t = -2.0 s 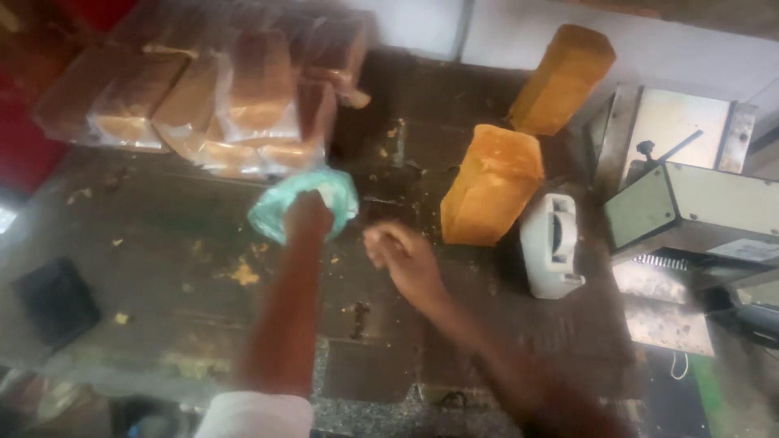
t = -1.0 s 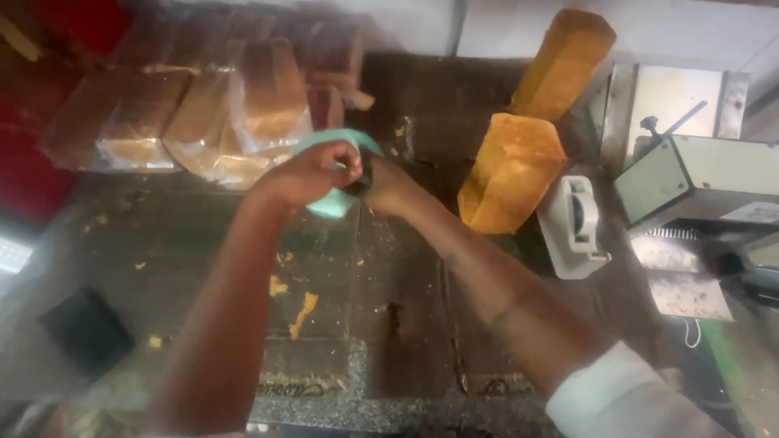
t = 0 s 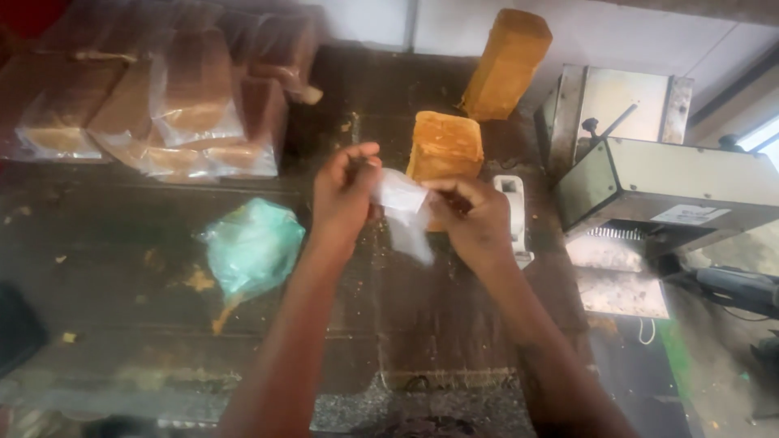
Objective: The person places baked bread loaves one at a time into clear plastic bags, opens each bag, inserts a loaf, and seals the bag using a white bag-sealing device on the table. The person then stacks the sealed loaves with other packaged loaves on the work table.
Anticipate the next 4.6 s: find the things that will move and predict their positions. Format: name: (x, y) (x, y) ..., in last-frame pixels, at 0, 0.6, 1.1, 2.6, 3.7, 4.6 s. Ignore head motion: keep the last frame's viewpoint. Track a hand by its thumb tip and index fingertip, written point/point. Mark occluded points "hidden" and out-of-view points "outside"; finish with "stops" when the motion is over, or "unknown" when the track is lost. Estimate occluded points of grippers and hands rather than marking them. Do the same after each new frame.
clear plastic bag: (404, 209) (482, 241) (413, 239) (455, 259) (505, 136) (464, 176)
bread loaf: (444, 156) (444, 156) (444, 156) (444, 156) (444, 156) (460, 180)
left hand: (376, 166)/(376, 149) (426, 266)/(432, 260) (325, 224)/(322, 214) (469, 225)/(458, 208) (438, 106)/(436, 116) (415, 191)/(411, 198)
right hand: (433, 196)/(431, 186) (531, 185)/(525, 181) (514, 238)/(520, 238) (492, 213)/(482, 210) (505, 162)/(505, 143) (468, 198)/(468, 193)

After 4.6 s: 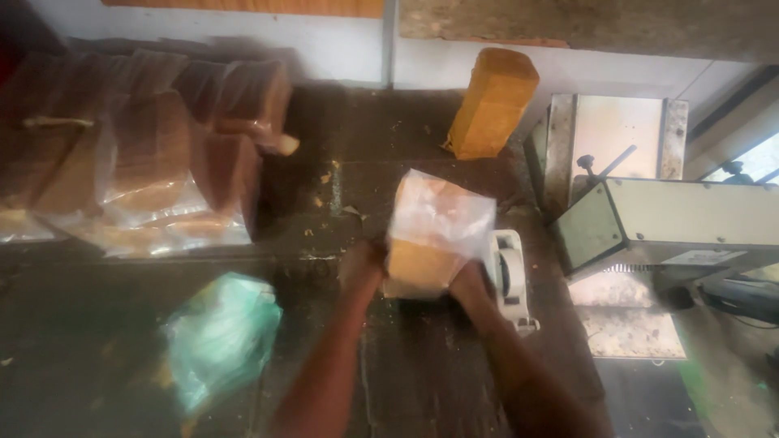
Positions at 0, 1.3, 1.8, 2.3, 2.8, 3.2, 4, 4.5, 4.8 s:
clear plastic bag: (438, 229) (420, 249) (486, 289) (435, 269) (431, 259) (430, 230) (412, 231) (419, 237) (424, 245)
bread loaf: (433, 234) (420, 249) (474, 290) (423, 293) (423, 268) (420, 248) (412, 248) (417, 257) (420, 265)
left hand: (382, 252)/(379, 259) (398, 270)/(384, 261) (382, 211)/(389, 206) (416, 185)/(419, 179) (402, 175)/(407, 168) (411, 188)/(388, 171) (340, 186)/(362, 195) (396, 203)/(395, 198) (433, 244)/(390, 192)
right hand: (445, 251)/(445, 244) (457, 265)/(452, 259) (488, 228)/(481, 224) (502, 205)/(504, 201) (511, 205)/(491, 193) (484, 187)/(483, 178) (446, 237)/(455, 181) (477, 216)/(459, 202) (450, 243)/(437, 208)

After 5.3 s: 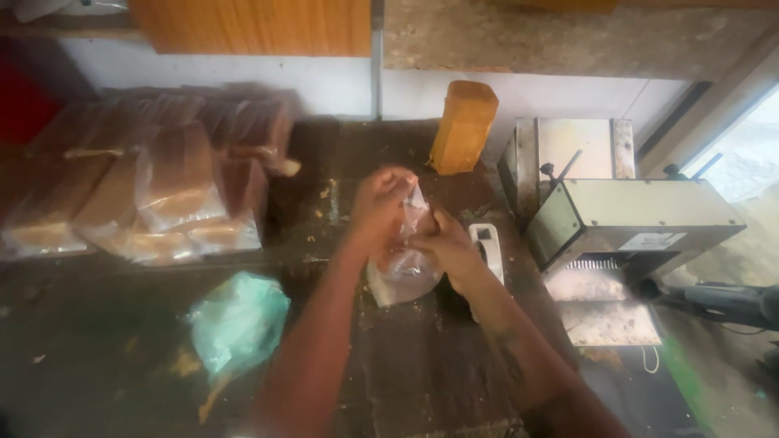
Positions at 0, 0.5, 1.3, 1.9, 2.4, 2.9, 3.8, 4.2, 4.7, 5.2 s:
clear plastic bag: (408, 246) (406, 235) (419, 241) (416, 245) (416, 250) (423, 245) (437, 232) (437, 236) (431, 236) (423, 233)
bread loaf: (405, 253) (406, 246) (417, 247) (414, 248) (415, 252) (422, 247) (435, 235) (435, 239) (429, 239) (421, 236)
left hand: (408, 180)/(407, 172) (413, 211)/(382, 180) (420, 221)/(405, 188) (421, 228)/(395, 182) (410, 231)/(412, 204) (425, 263)/(425, 235) (438, 248)/(430, 229) (440, 250)/(432, 230) (440, 253)/(431, 236) (436, 259)/(433, 216)
right hand: (410, 242)/(414, 211) (423, 229)/(434, 189) (427, 219)/(423, 210) (428, 206)/(427, 196) (427, 262)/(428, 214) (433, 248)/(443, 212) (492, 257)/(492, 262) (530, 312)/(533, 313) (464, 237)/(462, 252) (437, 230)/(438, 243)

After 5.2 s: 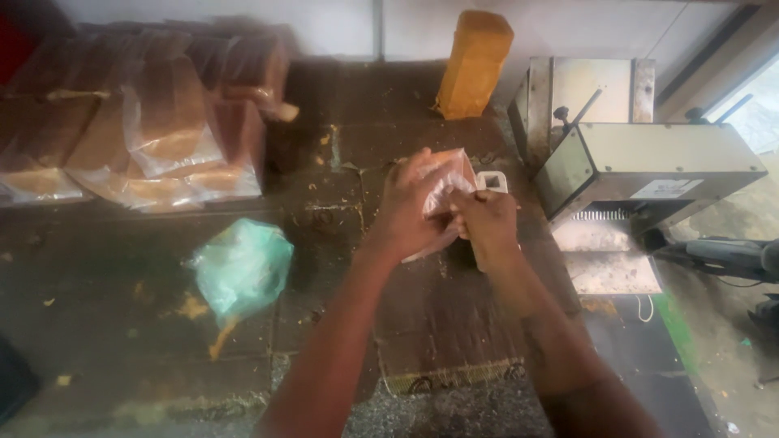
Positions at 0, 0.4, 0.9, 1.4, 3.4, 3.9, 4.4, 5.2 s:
clear plastic bag: (441, 195) (447, 199) (436, 192) (368, 176) outside stops
bread loaf: (438, 197) (445, 202) (436, 194) (368, 176) outside stops
left hand: (453, 223)/(452, 176) (451, 223)/(456, 175) (430, 256)/(389, 189) (359, 184)/(347, 183) outside outside outside (416, 144)/(397, 142)
right hand: (455, 191)/(454, 206) (465, 220)/(456, 231) (456, 206)/(459, 212) (398, 180)/(401, 185) unknown

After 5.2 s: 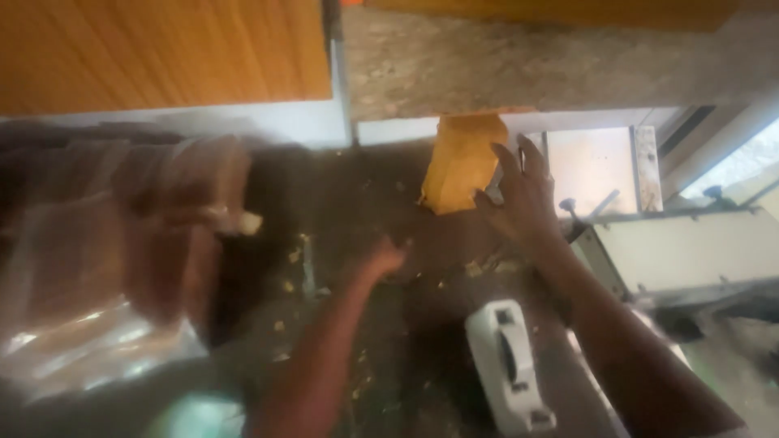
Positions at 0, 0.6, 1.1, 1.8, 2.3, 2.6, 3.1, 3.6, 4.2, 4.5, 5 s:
green plastic packet of bags: (201, 419) (201, 419) (201, 419) (201, 419) outside (217, 436) outside (269, 402) (161, 392) (172, 417) (172, 417)
bread loaf: (464, 162) (479, 150) (458, 185) (384, 307) (387, 318) stops
left hand: (408, 245)/(386, 239) (443, 156)/(434, 171) (419, 220)/(432, 230) (322, 390)/(326, 405) outside outside outside outside/(177, 419) (149, 431)/(89, 408) outside outside/(265, 435)
right hand: (485, 191)/(501, 144) (546, 124)/(537, 107) (523, 201)/(524, 158) (425, 391)/(412, 345) outside outside outside (257, 429)/(260, 418) outside outside/(390, 435) outside

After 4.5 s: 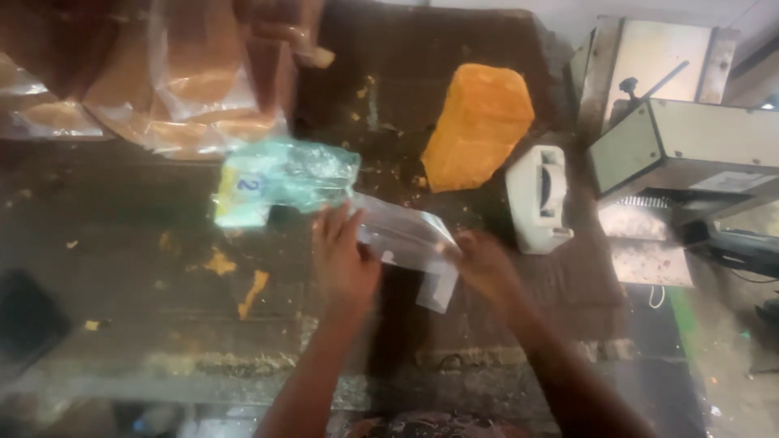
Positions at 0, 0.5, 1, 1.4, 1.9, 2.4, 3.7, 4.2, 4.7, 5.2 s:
clear plastic bag: (405, 241) (444, 281) (464, 279) (504, 288) (459, 231) (516, 274) (528, 160) (489, 129) (490, 137) (484, 136)
left hand: (363, 246)/(358, 209) (361, 242)/(350, 227) (377, 249)/(369, 240) (456, 250)/(444, 241) (428, 209)/(405, 193) (535, 222)/(515, 218) (482, 68)/(475, 66) (433, 100)/(438, 110) (431, 124)/(435, 143) (431, 155)/(425, 161)
right hand: (446, 253)/(456, 243) (507, 276)/(507, 284) (575, 266)/(573, 267) (464, 266)/(468, 237) (455, 252)/(461, 214) (546, 243)/(530, 245) (559, 101)/(550, 90) (531, 104)/(523, 95) (509, 133)/(500, 126) (481, 172)/(498, 147)

